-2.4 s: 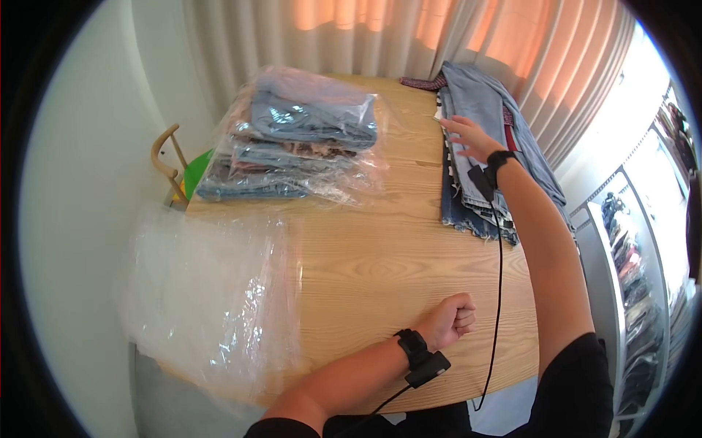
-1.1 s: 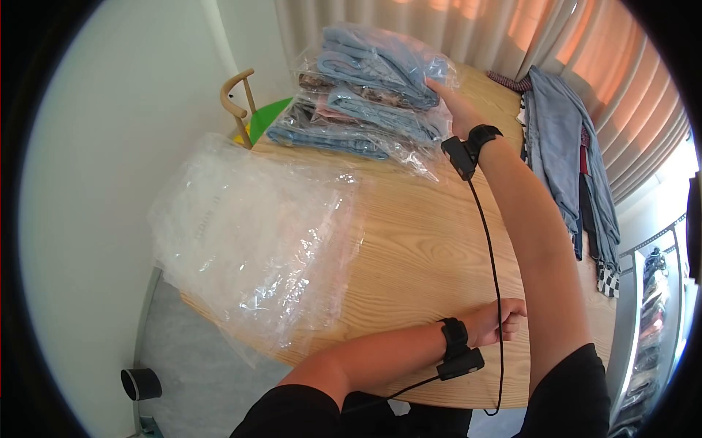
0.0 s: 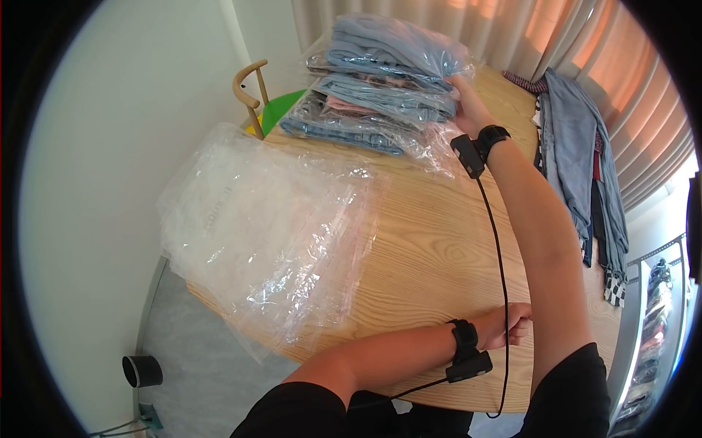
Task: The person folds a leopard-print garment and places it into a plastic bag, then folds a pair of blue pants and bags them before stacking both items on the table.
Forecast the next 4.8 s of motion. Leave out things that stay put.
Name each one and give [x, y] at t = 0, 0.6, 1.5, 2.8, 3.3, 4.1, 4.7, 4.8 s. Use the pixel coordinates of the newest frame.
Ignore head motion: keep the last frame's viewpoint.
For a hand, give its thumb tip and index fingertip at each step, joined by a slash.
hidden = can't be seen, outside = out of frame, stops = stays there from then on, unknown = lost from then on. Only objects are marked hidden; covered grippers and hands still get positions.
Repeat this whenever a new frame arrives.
bagged folded blue pants: [395, 50] [370, 48] stops
blue fleece sweatpants: [573, 137] [573, 137] [573, 137] [592, 145] [598, 138] [642, 302] [599, 325] hidden
left hand: [537, 308]/[523, 315] [536, 310]/[523, 315] [538, 306]/[524, 316] [535, 314]/[518, 316] [537, 311]/[518, 316] [519, 255]/[530, 261] [520, 247]/[533, 242] [523, 252]/[534, 246]
right hand: [445, 80]/[439, 81] [426, 63]/[420, 70] [455, 107]/[450, 112] [567, 197]/[570, 201] [585, 219]/[578, 223] unknown

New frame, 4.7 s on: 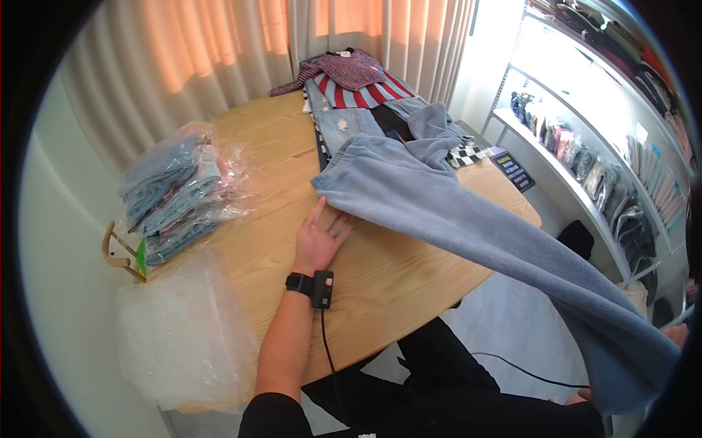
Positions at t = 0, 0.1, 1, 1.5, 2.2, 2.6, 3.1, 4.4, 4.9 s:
blue fleece sweatpants: [411, 195] [435, 213] [470, 261] [361, 287] [407, 299] [406, 297] [419, 286] [381, 277] [365, 289]
left hand: [312, 211]/[327, 198] [317, 212]/[330, 199] [280, 248]/[281, 243] [325, 385]/[288, 384] [329, 377]/[310, 353] [319, 378]/[297, 360] [417, 232]/[406, 213] [368, 199]/[354, 183] [385, 176]/[383, 179]

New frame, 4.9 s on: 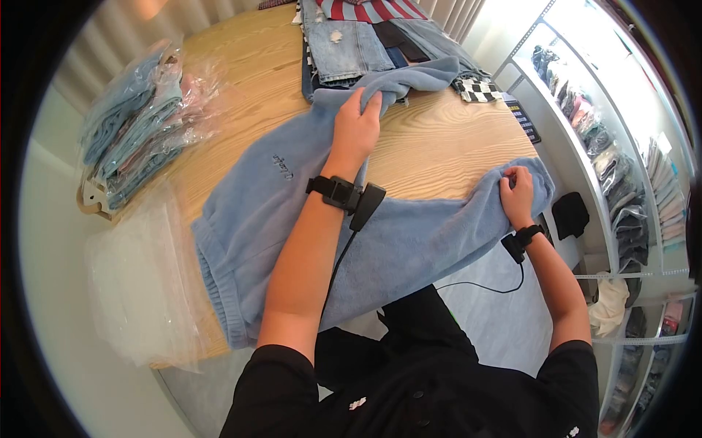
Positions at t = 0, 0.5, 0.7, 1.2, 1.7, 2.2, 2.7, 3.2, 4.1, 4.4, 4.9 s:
blue fleece sweatpants: [340, 235] [351, 227] [351, 226] [351, 225] [351, 222] [357, 218] [354, 216] [360, 212] [365, 214] [373, 208] [364, 218]
left hand: [381, 94]/[378, 98] [395, 121]/[388, 128] [400, 124]/[401, 138] [362, 143]/[339, 119] [369, 168]/[340, 125] [367, 179]/[338, 125] [362, 188]/[342, 126] [366, 193]/[347, 129] [392, 189]/[359, 127] [395, 189]/[362, 124] [370, 197]/[334, 159]
right hand: [506, 180]/[508, 175] [469, 146]/[460, 149] [461, 107]/[440, 111] [506, 94]/[520, 83] [490, 111]/[482, 116] [516, 125]/[508, 130] [531, 110]/[534, 106] [526, 144]/[539, 137] [515, 143]/[526, 128] [540, 195]/[555, 190] [540, 193]/[543, 195]

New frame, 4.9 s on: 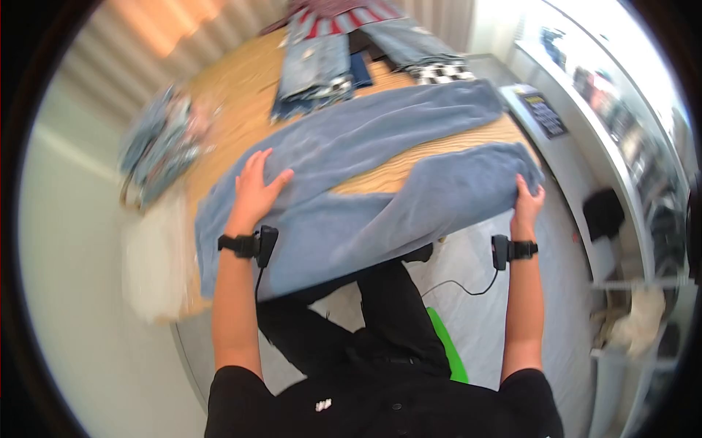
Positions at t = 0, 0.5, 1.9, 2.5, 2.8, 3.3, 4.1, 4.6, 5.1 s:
blue fleece sweatpants: [324, 208] [310, 217] [329, 209] [317, 201] [324, 201] [335, 192] [342, 177] [346, 190] [270, 221]
left hand: [291, 184]/[268, 158] [225, 303]/[238, 298] [221, 267]/[205, 267] [212, 271]/[194, 266] [228, 249]/[213, 236] [271, 168]/[267, 168] [313, 146]/[307, 142] [255, 278]/[235, 258] [218, 289]/[206, 279]
right hand: [518, 174]/[531, 178] [544, 179]/[529, 168] [484, 89]/[494, 88] [471, 100]/[482, 104] [493, 82]/[497, 89] [498, 109]/[498, 111] [495, 107]/[495, 113] [503, 102]/[506, 108] [328, 207]/[295, 156]

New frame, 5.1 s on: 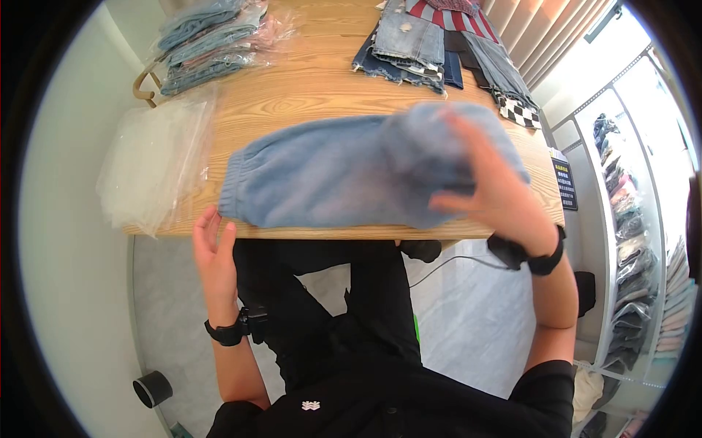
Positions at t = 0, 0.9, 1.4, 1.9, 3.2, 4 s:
blue fleece sweatpants: [367, 173] [378, 175] [404, 178] [426, 189] [349, 178] [445, 160]
left hand: [228, 224]/[214, 207] [394, 176]/[360, 146] [405, 172]/[381, 136] [430, 192]/[406, 154] [283, 189]/[267, 165] [161, 161]/[156, 148]
right hand: [444, 190]/[446, 121] [479, 210]/[503, 175] [499, 205]/[504, 200] [556, 204]/[552, 191] [378, 242]/[389, 193] [463, 195]/[467, 172]

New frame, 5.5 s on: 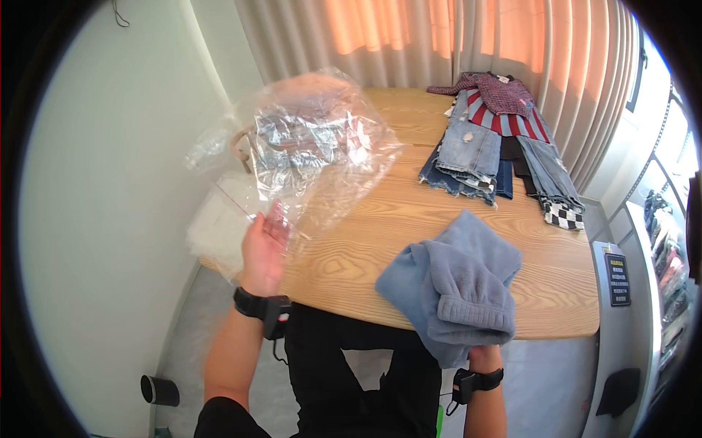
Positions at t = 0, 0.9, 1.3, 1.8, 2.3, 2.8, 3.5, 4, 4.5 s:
blue fleece sweatpants: [455, 287] [428, 327] [414, 329] [426, 323] [461, 313] [484, 346] [472, 351] [461, 360] [459, 349]
clear plastic bag: [307, 159] [395, 225] stops
left hand: [257, 213]/[269, 208] [306, 287]/[300, 268] [281, 310]/[274, 314] [264, 310]/[261, 322] [396, 372]/[412, 372] [467, 381]/[503, 320] [478, 300]/[467, 267] [418, 363]/[424, 349] [432, 390]/[432, 335]
right hand: [488, 251]/[484, 235] [518, 161]/[507, 145] [498, 113]/[484, 101] [489, 70]/[470, 62] [489, 340]/[476, 326] [483, 364]/[472, 352] [493, 368]/[483, 357] [496, 378]/[473, 373] [459, 377]/[472, 353]

